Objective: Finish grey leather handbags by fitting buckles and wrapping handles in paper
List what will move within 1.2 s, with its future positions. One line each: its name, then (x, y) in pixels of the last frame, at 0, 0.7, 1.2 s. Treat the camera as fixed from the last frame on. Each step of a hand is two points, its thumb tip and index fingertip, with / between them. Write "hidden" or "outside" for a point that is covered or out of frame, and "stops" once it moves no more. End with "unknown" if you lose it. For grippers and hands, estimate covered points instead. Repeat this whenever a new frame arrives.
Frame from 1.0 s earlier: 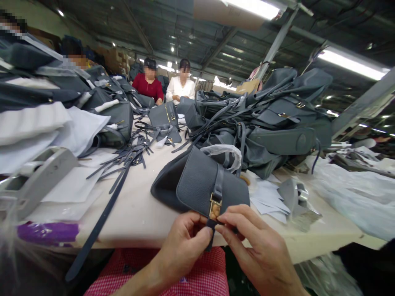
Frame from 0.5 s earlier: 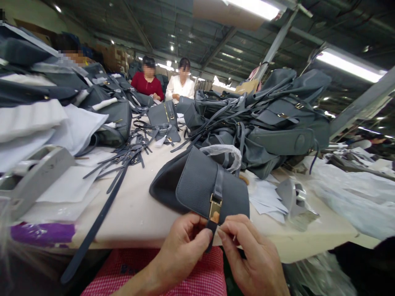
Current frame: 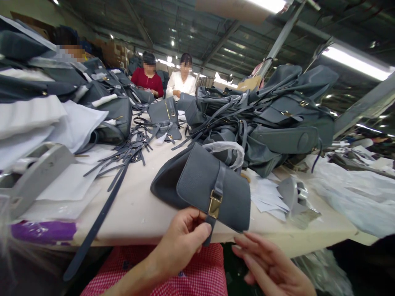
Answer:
grey leather handbag: (202, 184) (203, 181) (210, 180)
left hand: (215, 226)/(212, 228) (213, 222)/(208, 223) (232, 172)/(230, 174)

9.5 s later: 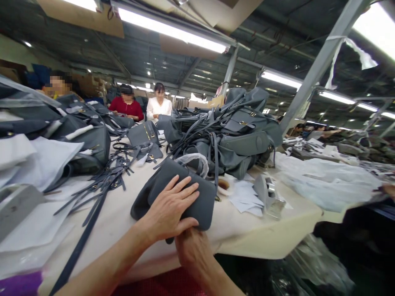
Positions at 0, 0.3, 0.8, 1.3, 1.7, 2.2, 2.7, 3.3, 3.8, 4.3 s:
left hand: (198, 225)/(202, 196) (191, 217)/(195, 193) (216, 195)/(216, 197) (216, 202)/(215, 207) (218, 204)/(219, 205) (217, 205)/(219, 208) (217, 204)/(221, 210) (220, 207)/(223, 212) (216, 204)/(221, 208) (216, 205)/(220, 214)
right hand: (177, 242)/(171, 236) (230, 201)/(226, 197) (222, 200)/(217, 195) (220, 203)/(223, 207) (223, 206)/(224, 213) (221, 206)/(222, 202) (226, 205)/(224, 207) (222, 205)/(222, 215) (228, 212)/(226, 207) (221, 209)/(223, 213)

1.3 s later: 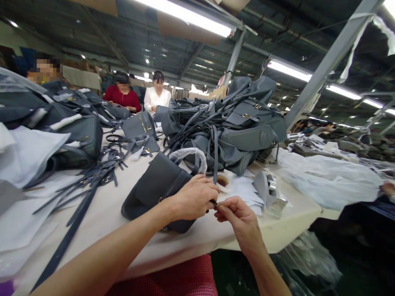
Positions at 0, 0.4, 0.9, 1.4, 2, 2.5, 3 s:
left hand: (214, 203)/(212, 208) (216, 205)/(217, 207) (215, 207)/(217, 210) (215, 206)/(219, 211) (219, 209)/(221, 214) (214, 205)/(220, 209) (214, 207)/(218, 217)
right hand: (219, 206)/(222, 209) (222, 207)/(222, 214) (219, 208)/(220, 202) (225, 208)/(222, 208) (220, 207)/(220, 216) (227, 214)/(225, 207) (219, 212)/(222, 216)

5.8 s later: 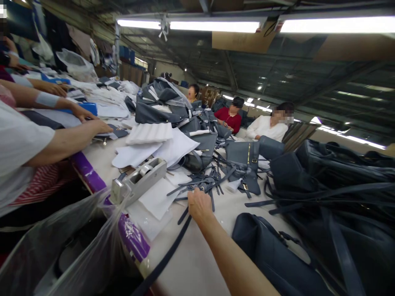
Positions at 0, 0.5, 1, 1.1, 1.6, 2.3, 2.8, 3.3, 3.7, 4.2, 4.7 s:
grey leather handbag: (275, 255) outside outside outside outside outside outside stops
grey leather hang tag with gold emblem: (201, 188) (287, 226) outside outside outside outside outside outside outside outside outside
right hand: (196, 197)/(191, 199) (309, 240)/(304, 240) outside outside outside unknown

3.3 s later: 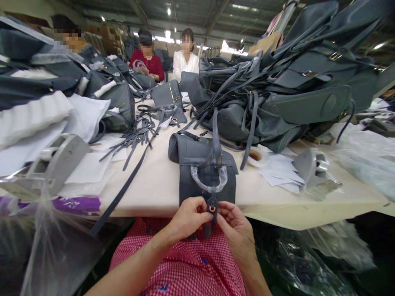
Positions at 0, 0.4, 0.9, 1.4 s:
right hand: (215, 212)/(217, 205) (218, 214)/(219, 210) (215, 219)/(215, 215) (212, 219)/(218, 212)

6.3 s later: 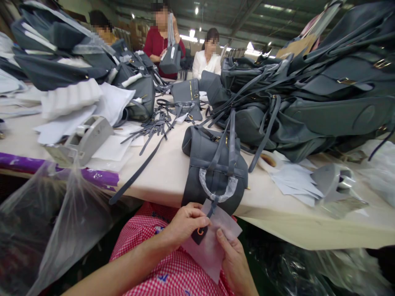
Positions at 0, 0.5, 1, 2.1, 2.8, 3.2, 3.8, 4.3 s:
grey leather hang tag with gold emblem: (200, 231) (199, 229) (196, 229) (203, 233) (214, 244) (227, 237) (237, 239) (230, 238)
white tissue paper sheet: (213, 240) (208, 233) (204, 233) (205, 239) (222, 239) (234, 239) (242, 232) (236, 237)
left hand: (211, 222)/(209, 231) (206, 222)/(206, 227) (203, 227)/(204, 223) (206, 221)/(202, 229) (219, 226)/(214, 227) (230, 217)/(227, 217) (233, 219)/(229, 219) (228, 219)/(224, 216)
right hand: (217, 229)/(211, 221) (212, 219)/(208, 212) (207, 211)/(207, 207) (207, 211)/(207, 210) (217, 245)/(216, 234) (239, 270)/(250, 255) unknown

